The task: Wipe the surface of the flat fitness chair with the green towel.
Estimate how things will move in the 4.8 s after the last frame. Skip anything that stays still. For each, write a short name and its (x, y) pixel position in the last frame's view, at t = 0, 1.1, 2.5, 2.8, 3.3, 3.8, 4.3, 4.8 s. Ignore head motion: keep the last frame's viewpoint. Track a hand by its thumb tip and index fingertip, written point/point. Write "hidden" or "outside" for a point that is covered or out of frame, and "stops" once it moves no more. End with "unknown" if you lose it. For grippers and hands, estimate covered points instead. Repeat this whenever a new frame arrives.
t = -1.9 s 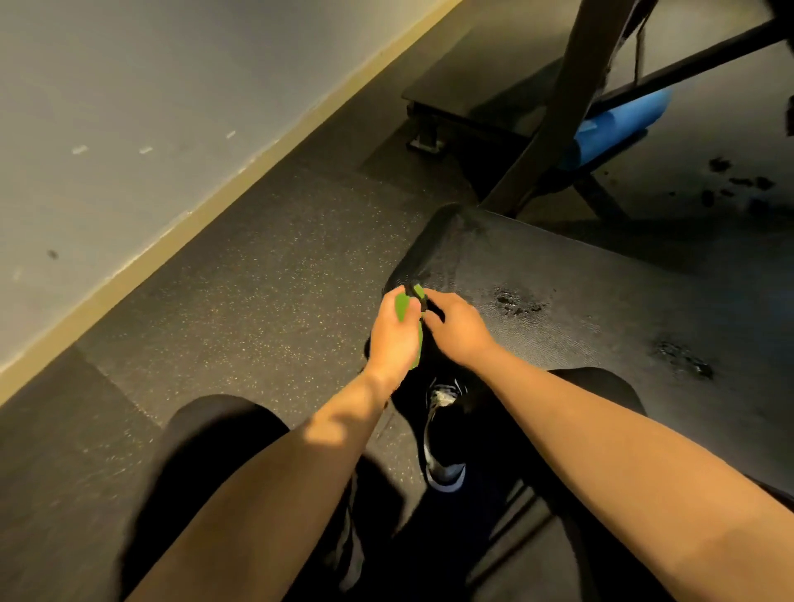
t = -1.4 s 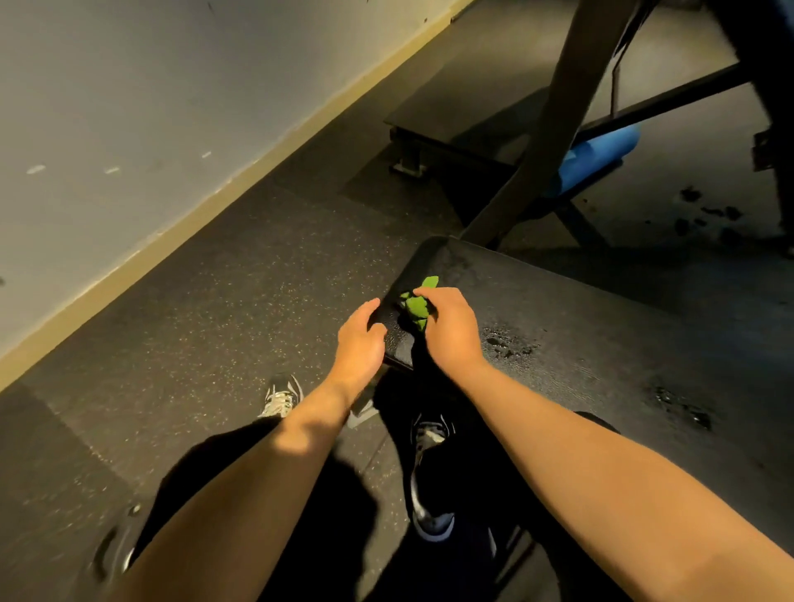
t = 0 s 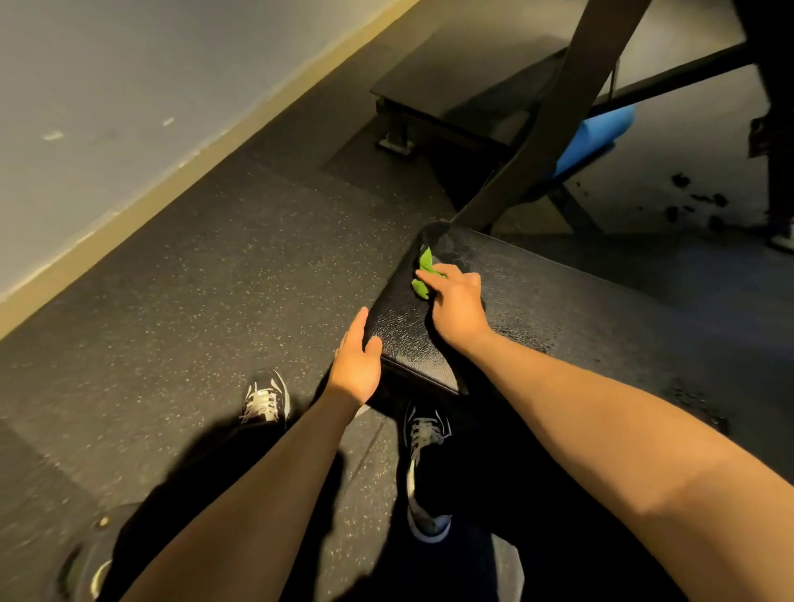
green towel: (426, 274) (389, 363) (386, 361) (436, 388) (419, 389) (425, 381) (441, 344) (504, 295)
left hand: (374, 337)/(364, 309) (376, 372)/(376, 358) (372, 365)/(358, 357) (438, 387)/(426, 390) (408, 367)/(400, 371) (416, 365)/(423, 354) (410, 366)/(396, 330) (417, 354)/(396, 320)
right hand: (445, 294)/(422, 275) (404, 386)/(379, 369) (456, 378)/(442, 348) (464, 383)/(445, 351) (464, 385)/(456, 348) (421, 398)/(424, 343) (452, 357)/(449, 315) (509, 321)/(518, 275)

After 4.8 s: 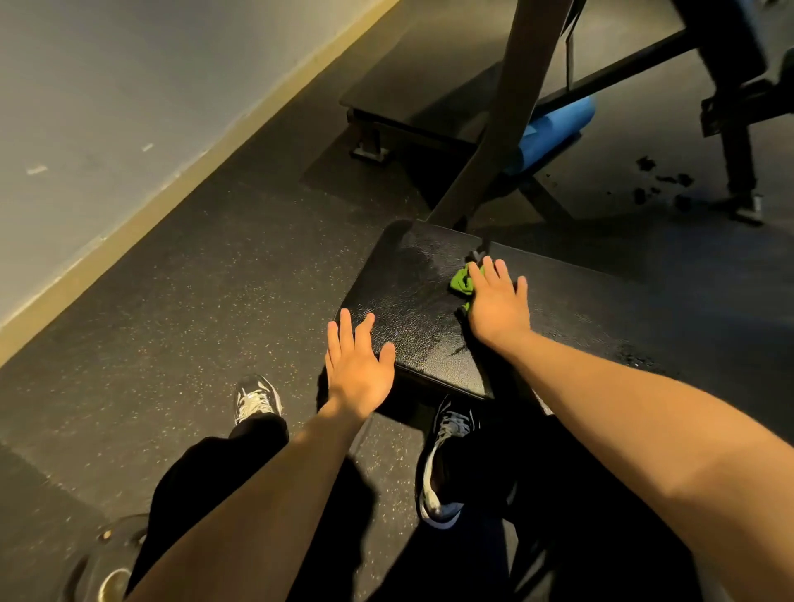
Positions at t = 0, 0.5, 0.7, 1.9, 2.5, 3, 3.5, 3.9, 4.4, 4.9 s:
green towel: (465, 282) (423, 302) (477, 264) (458, 231) (463, 235) (443, 245) (452, 277) (475, 358) (472, 391) (481, 412)
left hand: (386, 343)/(366, 313) (388, 337)/(370, 314) (391, 317)/(378, 289) (402, 273)/(385, 242) (405, 274)/(372, 243) (411, 281)/(400, 252) (420, 306)/(414, 279) (479, 378)/(468, 341) (453, 377)/(455, 372) (481, 421)/(482, 425)
right hand: (471, 305)/(477, 262) (444, 320)/(432, 281) (489, 289)/(493, 254) (460, 243)/(463, 224) (472, 259)/(470, 220) (458, 270)/(448, 229) (466, 308)/(454, 269) (492, 357)/(470, 336) (496, 353)/(492, 334) (516, 364)/(498, 368)

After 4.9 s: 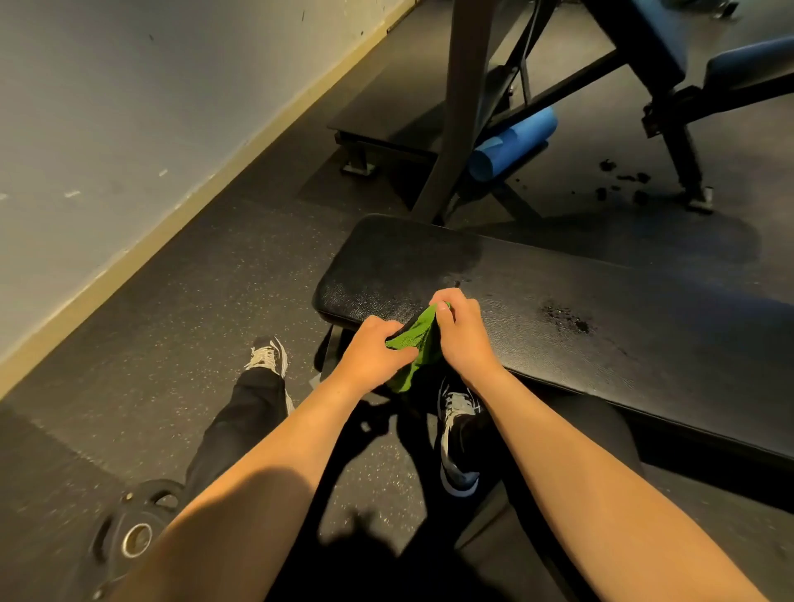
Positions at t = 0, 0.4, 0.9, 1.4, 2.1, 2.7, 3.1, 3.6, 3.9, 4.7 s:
green towel: (416, 341) (422, 347) (423, 347) (414, 341) (401, 343) (389, 325) (388, 315) (372, 291) (315, 281) (379, 289)
left hand: (416, 348)/(415, 349) (413, 348)/(422, 338) (416, 323)/(422, 314) (388, 290)/(383, 302) (387, 347)/(393, 324) (393, 330)/(402, 331) (389, 320)/(401, 317) (349, 310)/(318, 290) (321, 316)/(327, 313) (349, 318)/(328, 295)
right hand: (443, 305)/(429, 308) (446, 304)/(432, 308) (430, 307)/(416, 299) (416, 321)/(409, 309) (430, 332)/(415, 324) (395, 326)/(382, 316) (394, 336)/(386, 309) (377, 312)/(366, 299) (314, 293)/(312, 297) (376, 306)/(373, 296)

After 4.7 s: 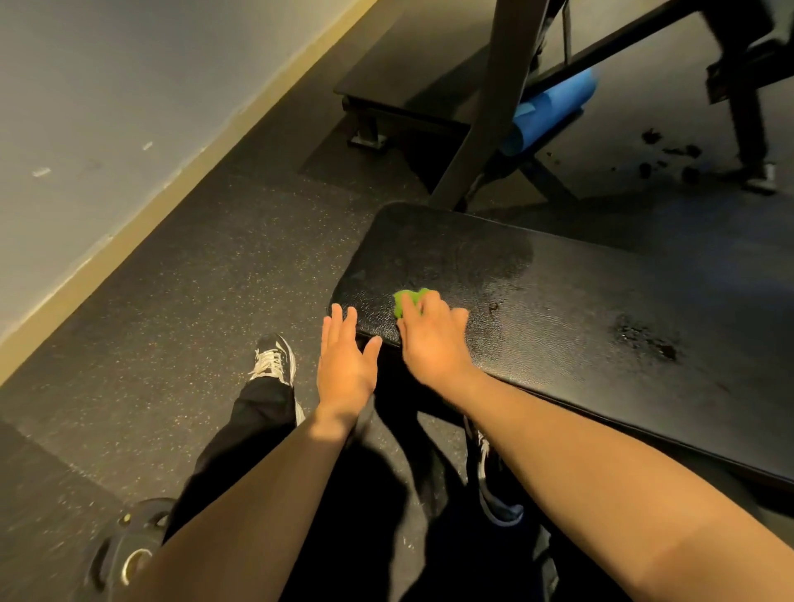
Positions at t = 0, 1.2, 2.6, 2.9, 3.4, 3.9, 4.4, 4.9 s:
green towel: (411, 302) (515, 253) (471, 356) (442, 388) (387, 348) (457, 380) (464, 371) (455, 382)
left hand: (374, 336)/(347, 305) (431, 338)/(410, 299) (449, 373)/(420, 347) (440, 389)/(441, 381) (393, 386)/(402, 340) (457, 396)/(440, 375) (469, 396)/(464, 375) (449, 392)/(458, 383)
right hand: (408, 323)/(404, 310) (518, 281)/(516, 252) (485, 391)/(465, 350) (444, 419)/(432, 408) (506, 367)/(495, 344) (512, 386)/(499, 351) (577, 402)/(559, 371) (585, 410)/(562, 374)

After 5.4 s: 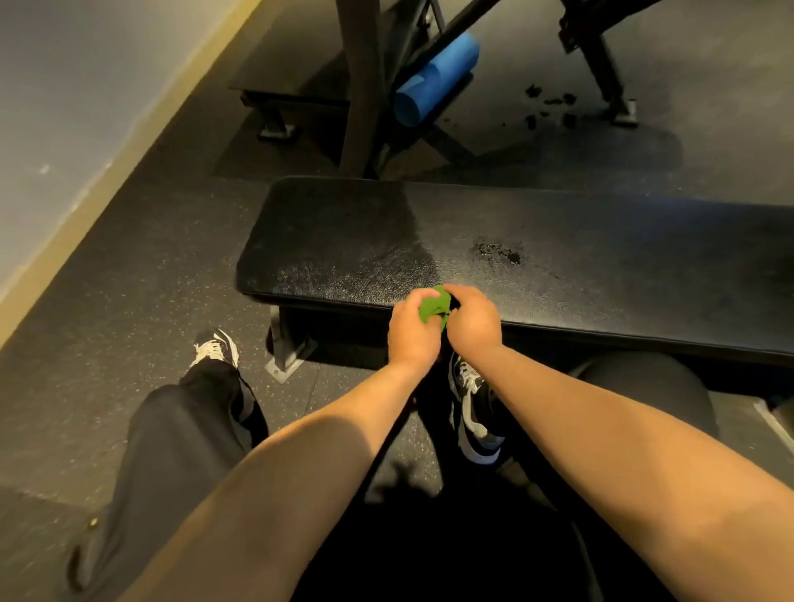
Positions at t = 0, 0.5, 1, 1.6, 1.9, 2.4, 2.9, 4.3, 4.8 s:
green towel: (435, 305) (428, 287) (403, 296) (408, 303) (389, 300) (371, 297) (442, 297) (308, 311) (410, 320)
left hand: (428, 325)/(439, 300) (416, 308)/(432, 276) (391, 326)/(407, 294) (387, 335)/(403, 324) (378, 330)/(395, 320) (365, 323)/(365, 315) (436, 321)/(449, 318) (307, 315)/(298, 321) (411, 333)/(407, 320)
right hand: (459, 313)/(436, 291) (474, 304)/(464, 287) (477, 327)/(484, 277) (461, 324)/(457, 282) (452, 325)/(453, 287) (447, 317)/(453, 277) (456, 314)/(457, 278) (388, 312)/(371, 293) (435, 312)/(420, 289)

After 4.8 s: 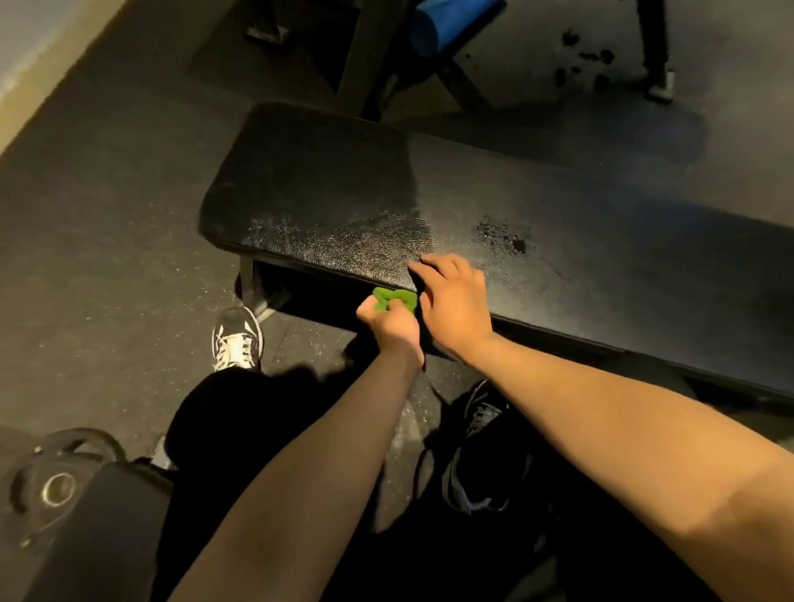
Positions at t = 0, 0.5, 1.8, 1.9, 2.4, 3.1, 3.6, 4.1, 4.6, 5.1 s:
green towel: (396, 298) (393, 298) (446, 266) (449, 254) (435, 245) (413, 226) (441, 173) (469, 151) (415, 147) (391, 176)
left hand: (395, 311)/(393, 297) (393, 302)/(399, 300) (421, 254)/(407, 223) (425, 253)/(407, 223) (426, 261)/(410, 224) (413, 236)/(378, 195) (412, 236)/(377, 195) (402, 210)/(377, 177) (402, 216)/(377, 192) (398, 218)/(366, 185)
right hand: (425, 296)/(412, 267) (485, 319)/(469, 273) (460, 299)/(433, 267) (461, 276)/(435, 248) (455, 265)/(426, 243) (434, 247)/(404, 230) (447, 195)/(430, 169) (468, 177)/(465, 143) (432, 171)/(409, 141) (410, 199)/(382, 175)

